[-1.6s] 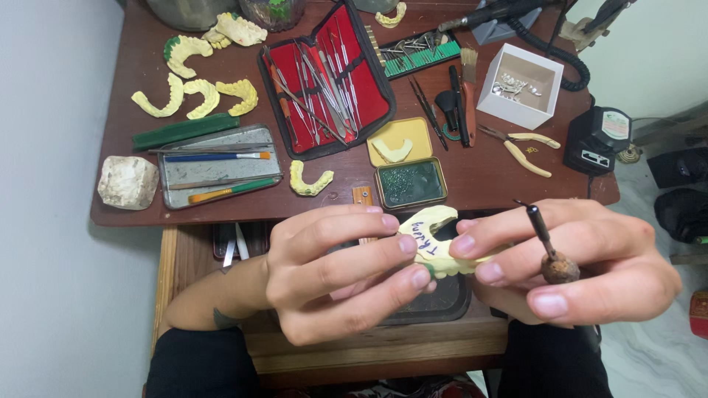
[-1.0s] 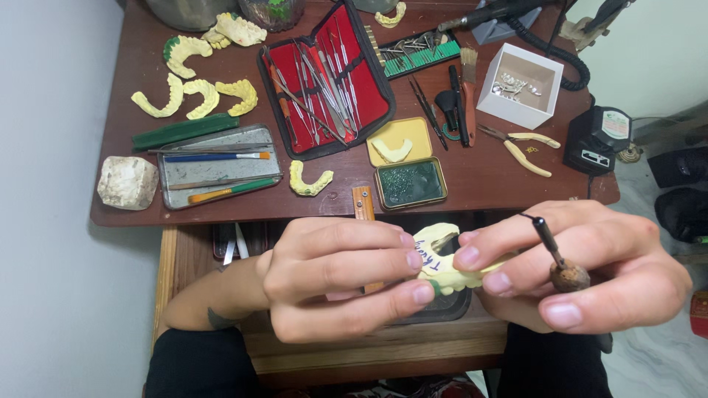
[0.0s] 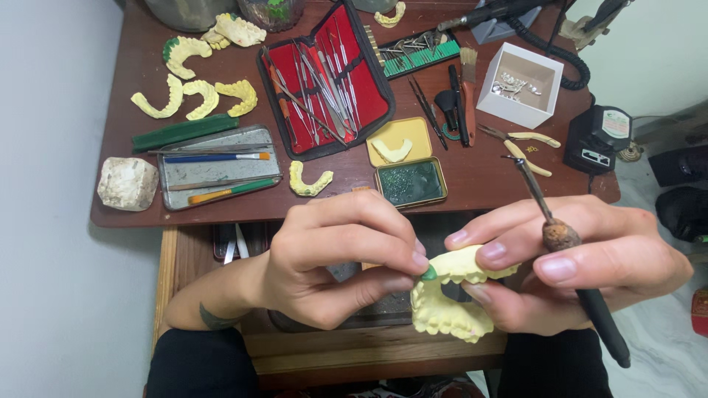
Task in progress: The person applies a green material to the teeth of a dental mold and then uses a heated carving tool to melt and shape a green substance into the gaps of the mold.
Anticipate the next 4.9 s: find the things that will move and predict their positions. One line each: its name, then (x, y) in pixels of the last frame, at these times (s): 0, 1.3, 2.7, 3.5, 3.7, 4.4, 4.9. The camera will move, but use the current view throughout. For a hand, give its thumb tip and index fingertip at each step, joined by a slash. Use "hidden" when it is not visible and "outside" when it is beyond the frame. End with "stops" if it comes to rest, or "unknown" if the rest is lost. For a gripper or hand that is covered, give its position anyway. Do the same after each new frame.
yellow dental mold with handwriting: (448, 285) (457, 271) (434, 251) (408, 265) (403, 270) (407, 270) (401, 272)
heated carving tool with black handle: (561, 238) (583, 282) (563, 268) (502, 223) (482, 215) (489, 228) (457, 217)
small green wax tooth cap: (427, 273) (433, 286) (438, 284) (435, 299) stops
left hand: (410, 280)/(421, 263) (425, 303)/(428, 280) (417, 291)/(429, 291) (389, 360)/(394, 357) (388, 364)/(396, 355) (390, 356)/(395, 341) (385, 352)/(391, 342)
right hand: (459, 293)/(550, 267) (484, 300)/(571, 310) (491, 290)/(555, 301) (450, 300)/(503, 252) (446, 300)/(491, 242) (455, 303)/(499, 258) (446, 301)/(468, 240)

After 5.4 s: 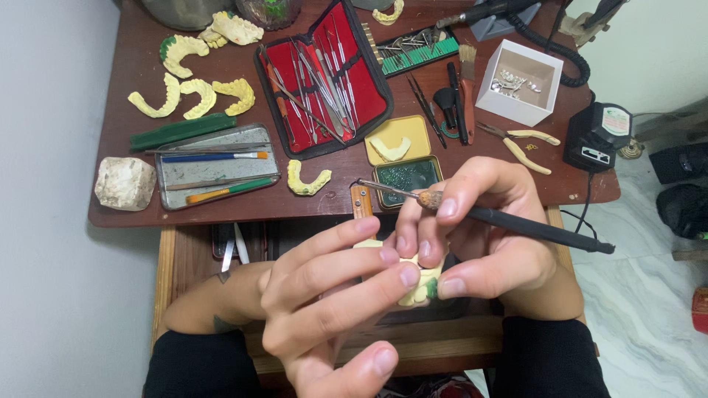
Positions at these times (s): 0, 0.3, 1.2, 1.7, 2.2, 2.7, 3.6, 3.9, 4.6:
yellow dental mold with handwriting: (418, 276) (419, 262) (410, 254) (411, 256) (405, 264) (419, 271) (445, 277) (447, 281) (442, 274)
heated carving tool with black handle: (434, 200) (473, 198) (497, 254) (496, 266) (503, 288) (516, 313) (531, 212) (508, 209) (509, 223)
small green wax tooth cap: (431, 289) (430, 278) (430, 270) (431, 274) (429, 291) (431, 300) (424, 263) (419, 270) (410, 260)
left hand: (376, 354)/(393, 325) (377, 353)/(381, 343) (404, 345)/(403, 281) (402, 340)/(405, 281) (394, 360)/(411, 309) (402, 338)/(414, 330) (384, 279)/(418, 247) (407, 280)/(410, 265) (405, 271)/(401, 250)
right hand: (446, 289)/(448, 217) (444, 280)/(487, 224) (468, 285)/(479, 285) (449, 287)/(473, 293) (462, 309)/(484, 316) (462, 325)/(492, 340) (459, 279)/(522, 231) (449, 283)/(503, 228) (437, 276)/(494, 242)

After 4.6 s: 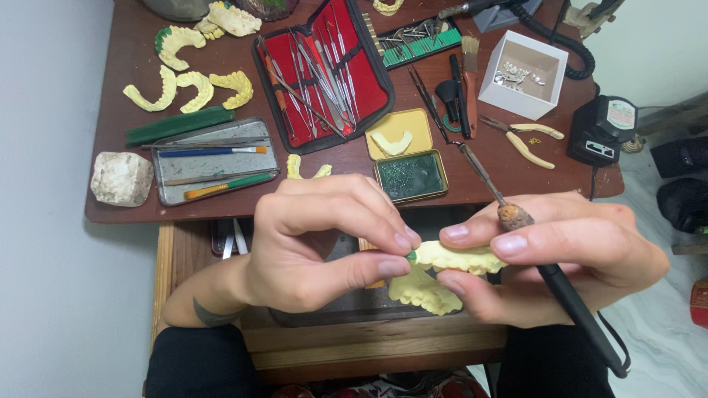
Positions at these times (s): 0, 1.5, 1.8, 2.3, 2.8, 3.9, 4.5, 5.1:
heated carving tool with black handle: (514, 218) (544, 288) (539, 276) (544, 299) (544, 312) (554, 304) (556, 311) (551, 309)
small green wax tooth cap: (412, 256) (420, 270) (415, 261) (424, 265) (428, 268) stops
left hand: (407, 267)/(402, 246) (411, 280)/(410, 267) (406, 265)/(403, 250) (406, 270)/(419, 266) (389, 275)/(421, 273) (412, 261)/(422, 263) stops
right hand: (439, 272)/(498, 238) (443, 289)/(516, 310) (442, 283)/(514, 299) (446, 291)/(512, 315) (450, 307)/(512, 325) (455, 282)/(526, 319) (453, 292)/(525, 325) (454, 295)/(519, 323)

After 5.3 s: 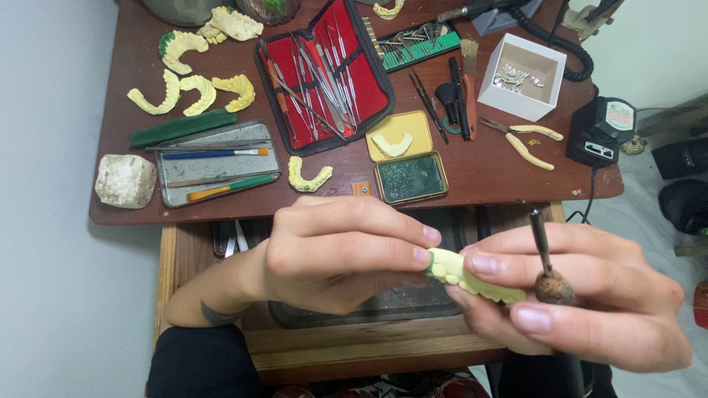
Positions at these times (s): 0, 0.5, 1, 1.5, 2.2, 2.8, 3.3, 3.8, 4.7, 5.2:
yellow dental mold with handwriting: (457, 273) (462, 284) (462, 268) (453, 271) (437, 253) (437, 244) (439, 245) (439, 260) stops
heated carving tool with black handle: (554, 290) (539, 209) (559, 237) (551, 287) (560, 262) (557, 251) (563, 250) (584, 252) (565, 251) (552, 251)
small green wax tooth cap: (430, 261) (436, 266) (430, 266) (419, 272) (391, 272) hidden hidden (414, 324) (410, 304) (419, 287)
left hand: (421, 277)/(426, 259) (401, 260)/(427, 257) (412, 292)/(420, 255) (420, 292)/(413, 258) (386, 278)/(382, 264) (412, 290)/(428, 279) (414, 297)/(420, 290) (389, 344)/(408, 341) (385, 328)/(407, 321) (398, 309)/(415, 297)
right hand: (452, 282)/(525, 308) (470, 283)/(530, 233) (476, 284)/(549, 265) (456, 290)/(529, 309) (473, 279)/(547, 290) (470, 285)/(536, 279) (468, 277)/(541, 278) (473, 289)/(570, 284) (467, 278)/(558, 283) (472, 290)/(535, 279)

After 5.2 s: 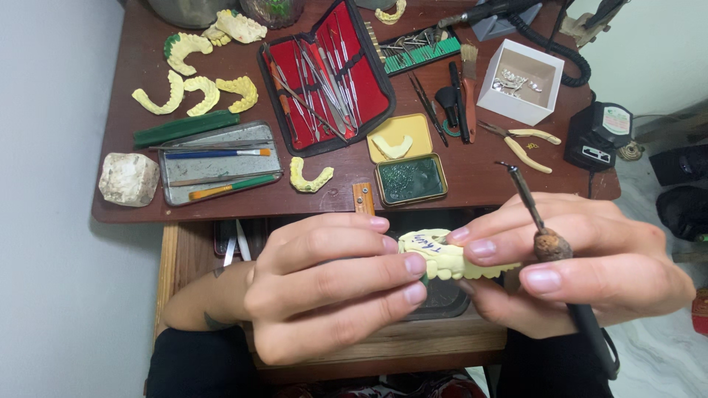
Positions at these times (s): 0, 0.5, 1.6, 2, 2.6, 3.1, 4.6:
yellow dental mold with handwriting: (440, 255) (442, 254) (444, 247) (463, 256) (463, 279) (452, 283) (457, 286)
heated carving tool with black handle: (552, 247) (547, 254) (545, 255) (561, 240) (550, 200) (510, 192) (569, 295)
small green wax tooth cap: (424, 281) hidden hidden (439, 268) (442, 255) (422, 258) (429, 268)
left hand: (403, 302)/(419, 291) (393, 289)/(424, 283) (420, 268)/(423, 256) (423, 287)/(432, 260) (422, 265)/(430, 245) (419, 257)/(413, 253) (396, 294)/(422, 257)
right hand: (474, 285)/(536, 273) (463, 290)/(523, 279) (465, 286)/(519, 280) (477, 277)/(547, 268) (480, 268)/(547, 214) (463, 269)/(512, 211) (455, 298)/(551, 321)

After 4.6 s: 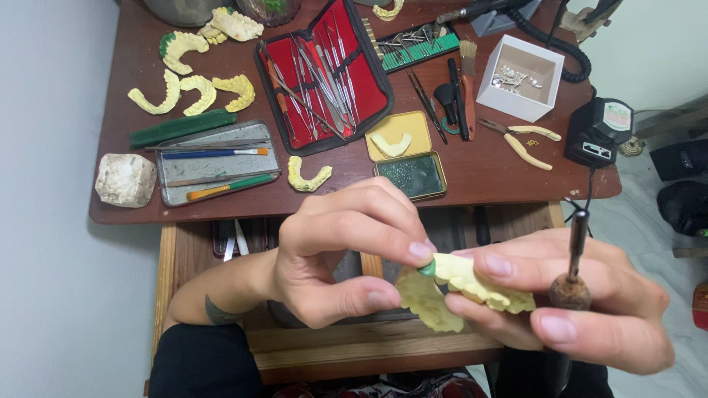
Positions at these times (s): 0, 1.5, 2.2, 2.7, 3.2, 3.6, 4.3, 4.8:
yellow dental mold with handwriting: (456, 285) (457, 303) (455, 272) (431, 256) (434, 254) (431, 257) (443, 276) (445, 281)
heated carving tool with black handle: (570, 293) (587, 369) (597, 352) (561, 305) (557, 310) (550, 300) (518, 206) (494, 193)
small green wax tooth cap: (427, 268) (423, 284) hidden hidden hidden hidden (427, 286) (425, 282)
left hand: (393, 293)/(420, 256) (413, 277)/(415, 269) (406, 299)/(415, 297) (419, 302)/(424, 304) (414, 297)/(432, 307) (407, 299)/(426, 301) (373, 265)/(418, 271) (402, 283)/(415, 271)
right hand: (454, 296)/(552, 320) (561, 374)/(498, 318) (568, 369)/(508, 325) (468, 314)/(541, 328) (496, 316)/(536, 329) (501, 311)/(531, 320) (466, 280)/(507, 228) (460, 283)/(492, 207)

